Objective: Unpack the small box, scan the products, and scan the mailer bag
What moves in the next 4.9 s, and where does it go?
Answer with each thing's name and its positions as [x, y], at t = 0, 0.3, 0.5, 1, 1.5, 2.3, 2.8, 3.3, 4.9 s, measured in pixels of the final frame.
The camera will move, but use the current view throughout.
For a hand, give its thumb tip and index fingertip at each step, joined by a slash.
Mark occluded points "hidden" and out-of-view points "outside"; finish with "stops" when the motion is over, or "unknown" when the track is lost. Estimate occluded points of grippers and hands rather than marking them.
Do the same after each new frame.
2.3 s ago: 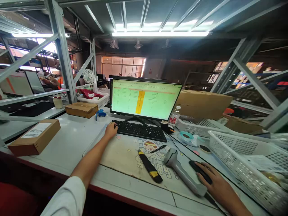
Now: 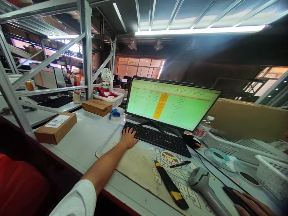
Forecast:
left hand: [139, 139]/[136, 131] [138, 140]/[136, 131] [138, 139]/[135, 131] [137, 139]/[135, 131] [137, 139]/[135, 131] [138, 140]/[137, 133] [138, 140]/[137, 132] [138, 140]/[137, 132] outside

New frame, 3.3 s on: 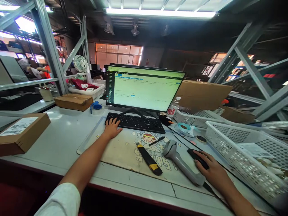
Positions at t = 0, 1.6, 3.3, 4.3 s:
left hand: [122, 128]/[120, 121] [146, 204]/outside [123, 126]/[120, 120] [121, 126]/[118, 120]

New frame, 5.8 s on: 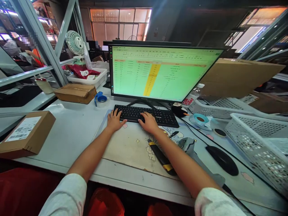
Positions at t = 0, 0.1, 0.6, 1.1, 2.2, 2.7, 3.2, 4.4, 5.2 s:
left hand: [126, 119]/[121, 111] [126, 120]/[121, 111] [126, 119]/[121, 112] [127, 119]/[122, 110] [128, 115]/[123, 109] [127, 116]/[123, 109] [127, 116]/[122, 110] [115, 113]/[115, 107] unknown
right hand: [139, 120]/[140, 114] [137, 119]/[140, 113] [134, 119]/[136, 115] [132, 116]/[136, 113] [221, 157]/[223, 149] [215, 157]/[215, 147] [213, 156]/[211, 146] [215, 155]/[212, 146] [215, 155]/[212, 146]

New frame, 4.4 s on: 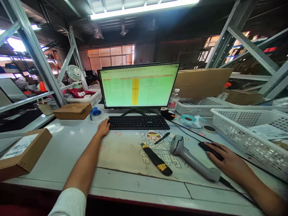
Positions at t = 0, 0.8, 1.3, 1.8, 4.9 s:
small cardboard box with white label: [22, 152] [22, 152] [22, 152] [22, 152] [32, 142]

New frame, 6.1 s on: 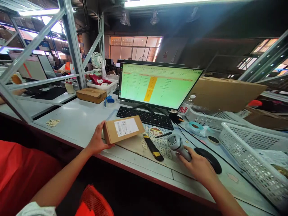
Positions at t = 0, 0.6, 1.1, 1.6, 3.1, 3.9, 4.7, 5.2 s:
small cardboard box with white label: [124, 129] [117, 130] [117, 129] [116, 140] [113, 136] [110, 138] [113, 137] [118, 140]
gray handheld barcode scanner: [179, 147] [184, 154] [189, 159] stops
left hand: [113, 143]/[104, 121] [107, 140]/[101, 122] [108, 140]/[101, 123] [101, 131]/[103, 124] [126, 151]/[119, 152] [110, 158]/[106, 159] [113, 156]/[113, 159] [96, 134]/[92, 139]
right hand: [178, 154]/[181, 149] [165, 128]/[164, 124] [154, 125]/[156, 122] [129, 148]/[128, 129] [119, 164]/[126, 141] [110, 165]/[115, 146] [114, 157]/[121, 140] [126, 159]/[128, 143]

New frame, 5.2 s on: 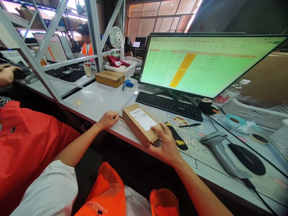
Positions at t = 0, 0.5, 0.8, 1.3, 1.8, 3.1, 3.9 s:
small cardboard box with white label: [141, 124] [163, 133] [141, 122] [150, 122] [141, 125] [144, 126] [146, 122]
thin cardboard tear strip: [122, 119] [117, 106] [113, 96] [170, 169] hidden hidden hidden
left hand: [118, 116]/[114, 120] [84, 92]/[81, 99] [104, 100]/[104, 106] [152, 160]/[158, 166] [130, 124]/[142, 109] [150, 100]/[141, 101] [120, 94]/[129, 96]
right hand: [149, 142]/[151, 128] [170, 147]/[173, 132] [149, 139]/[153, 126] [189, 175]/[182, 170] unknown

